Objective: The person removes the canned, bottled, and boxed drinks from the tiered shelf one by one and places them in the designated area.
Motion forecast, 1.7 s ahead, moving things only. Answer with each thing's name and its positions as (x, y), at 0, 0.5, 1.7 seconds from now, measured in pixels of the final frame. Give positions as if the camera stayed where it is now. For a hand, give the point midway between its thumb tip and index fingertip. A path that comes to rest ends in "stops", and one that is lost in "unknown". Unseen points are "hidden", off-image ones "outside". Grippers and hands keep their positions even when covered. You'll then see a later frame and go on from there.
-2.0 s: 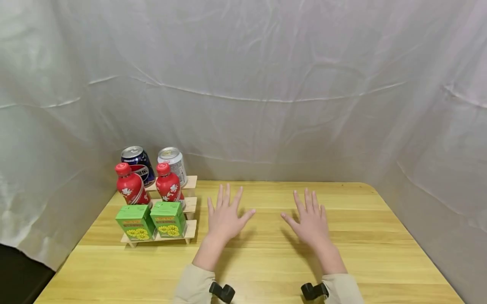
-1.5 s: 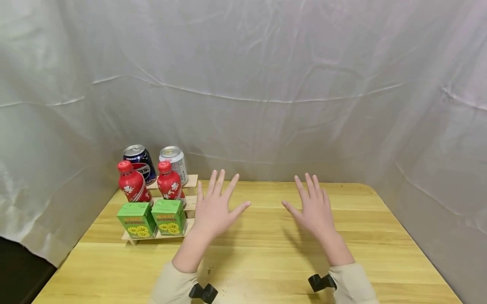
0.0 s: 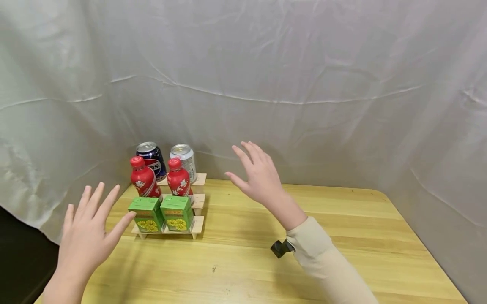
left hand: (128, 199) (125, 214) (143, 236)
right hand: (232, 161) (215, 156) (196, 151)

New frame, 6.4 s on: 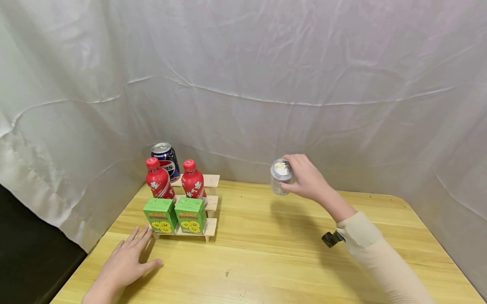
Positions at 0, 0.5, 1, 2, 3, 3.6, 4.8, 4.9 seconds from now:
silver soda can: (282, 177) (305, 187) (325, 196) (353, 208) stops
right hand: (282, 172) (307, 182) (328, 191) (355, 202) (359, 201) (358, 195) (312, 170) (306, 169)

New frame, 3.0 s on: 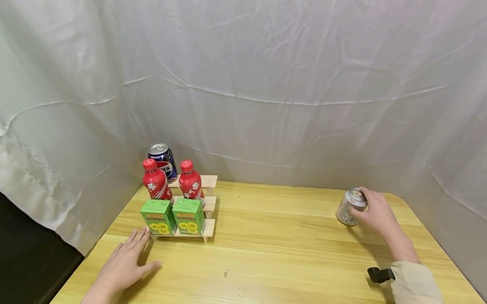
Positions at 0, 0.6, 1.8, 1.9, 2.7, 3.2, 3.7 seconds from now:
right hand: (357, 199) (355, 194) (309, 169) (303, 168) (246, 160) (215, 154) (189, 140)

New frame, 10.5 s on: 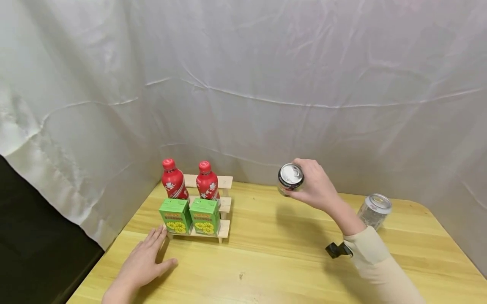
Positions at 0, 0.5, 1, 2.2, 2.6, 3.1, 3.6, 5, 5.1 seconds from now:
dark blue Pepsi can: (290, 179) (310, 187) (322, 195) (335, 206) (336, 207) (334, 204) (335, 205) stops
right hand: (289, 179) (310, 186) (323, 193) (336, 202) (337, 202) (334, 198) (335, 198) (327, 183) (322, 182)

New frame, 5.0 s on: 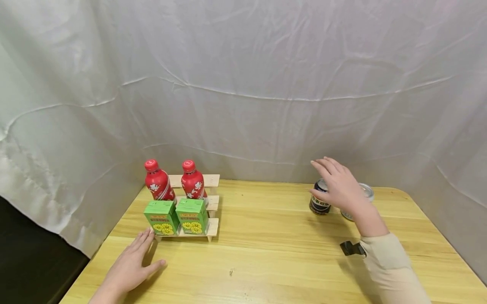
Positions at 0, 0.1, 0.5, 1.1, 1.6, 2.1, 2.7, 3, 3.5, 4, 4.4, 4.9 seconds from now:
red drink bottle: (193, 182) (193, 182) (193, 182) (193, 182) (193, 182) (193, 182) (193, 182) (193, 182) (194, 182) (201, 184) (210, 186) (223, 189)
right hand: (312, 176) (307, 175) (282, 175) (254, 179) (231, 180) (210, 177) (194, 178) (191, 180) (193, 181) (199, 185) (208, 184) (222, 189)

